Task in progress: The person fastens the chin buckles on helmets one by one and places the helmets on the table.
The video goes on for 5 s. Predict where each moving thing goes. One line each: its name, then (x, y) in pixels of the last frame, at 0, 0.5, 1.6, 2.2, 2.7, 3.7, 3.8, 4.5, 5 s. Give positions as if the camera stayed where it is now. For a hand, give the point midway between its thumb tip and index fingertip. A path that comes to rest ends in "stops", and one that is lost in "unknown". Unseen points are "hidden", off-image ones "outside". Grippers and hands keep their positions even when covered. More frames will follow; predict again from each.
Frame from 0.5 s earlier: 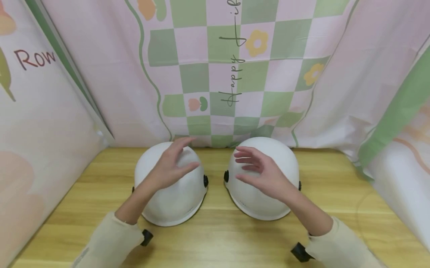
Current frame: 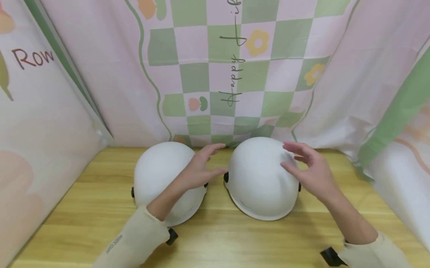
white helmet with black chin strap: (263, 177) (263, 177) (263, 177) (262, 173) (258, 168) (257, 165) (259, 164) (264, 167) (263, 169)
left hand: (235, 157) (248, 162) (248, 167) (248, 160) (248, 151) (246, 147) (244, 144) (245, 142) (254, 141)
right hand: (291, 154) (303, 166) (303, 170) (301, 168) (299, 168) (295, 164) (298, 165) (303, 166) (298, 168)

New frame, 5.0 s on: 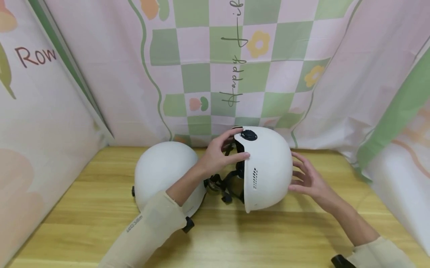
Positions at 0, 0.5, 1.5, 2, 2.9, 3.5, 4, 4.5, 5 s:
white helmet with black chin strap: (263, 168) (259, 169) (270, 172) (274, 173) (275, 180) (273, 181) stops
left hand: (254, 141) (266, 142) (250, 151) (242, 163) (240, 165) (241, 163) (244, 165) stops
right hand: (297, 168) (294, 165) (310, 152) (317, 152) (310, 155) (311, 158) (299, 153) (259, 170) (275, 166)

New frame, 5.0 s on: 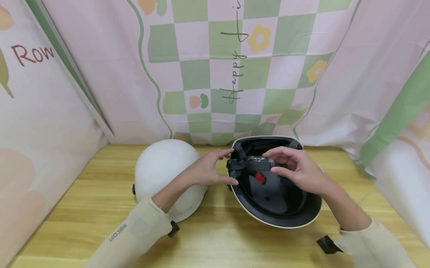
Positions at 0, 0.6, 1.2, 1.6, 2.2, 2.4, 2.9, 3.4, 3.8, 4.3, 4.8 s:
left hand: (244, 165) (250, 168) (252, 173) (257, 172) (258, 172) (259, 172) (261, 165) (262, 169) (258, 164) (261, 166) (261, 165)
right hand: (276, 163) (291, 159) (292, 166) (288, 163) (292, 166) (293, 168) (287, 164) (287, 168) (286, 168) (282, 167) (279, 168)

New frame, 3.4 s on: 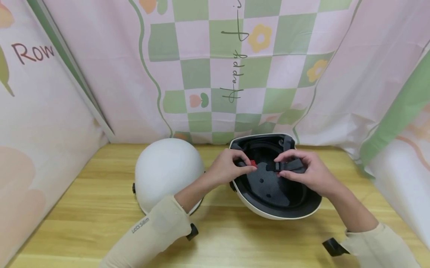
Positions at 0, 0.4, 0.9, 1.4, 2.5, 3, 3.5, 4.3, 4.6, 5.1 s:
left hand: (262, 168) (258, 163) (261, 165) (261, 165) (259, 167) (259, 167) (260, 170) (254, 163) (252, 163) (245, 155)
right hand: (287, 167) (286, 167) (282, 166) (279, 167) (276, 167) (274, 169) (271, 170) (286, 166) (291, 165) (326, 155)

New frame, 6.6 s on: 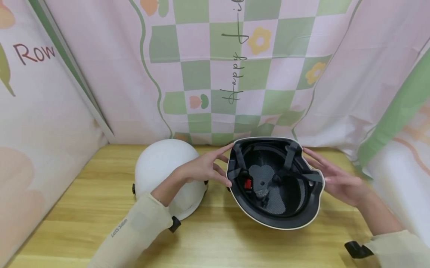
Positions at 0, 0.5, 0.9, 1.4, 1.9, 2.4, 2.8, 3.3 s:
white helmet with black chin strap: (275, 182) (280, 181) (288, 180) (294, 179) (297, 177) (296, 177) (295, 177) (292, 178)
left hand: (241, 161) (244, 165) (251, 167) (257, 170) (261, 177) (262, 178) (263, 159) (314, 152)
right hand: (322, 165) (326, 161) (334, 157) (339, 160) (335, 157) (331, 155) stops

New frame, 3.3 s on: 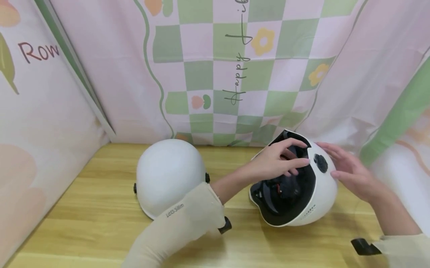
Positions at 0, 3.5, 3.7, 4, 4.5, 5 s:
white helmet with black chin strap: (294, 179) (289, 176) (285, 176) (281, 177) (272, 179) (267, 180)
left hand: (317, 154) (265, 152) (268, 158) (267, 162) (260, 162) (254, 164)

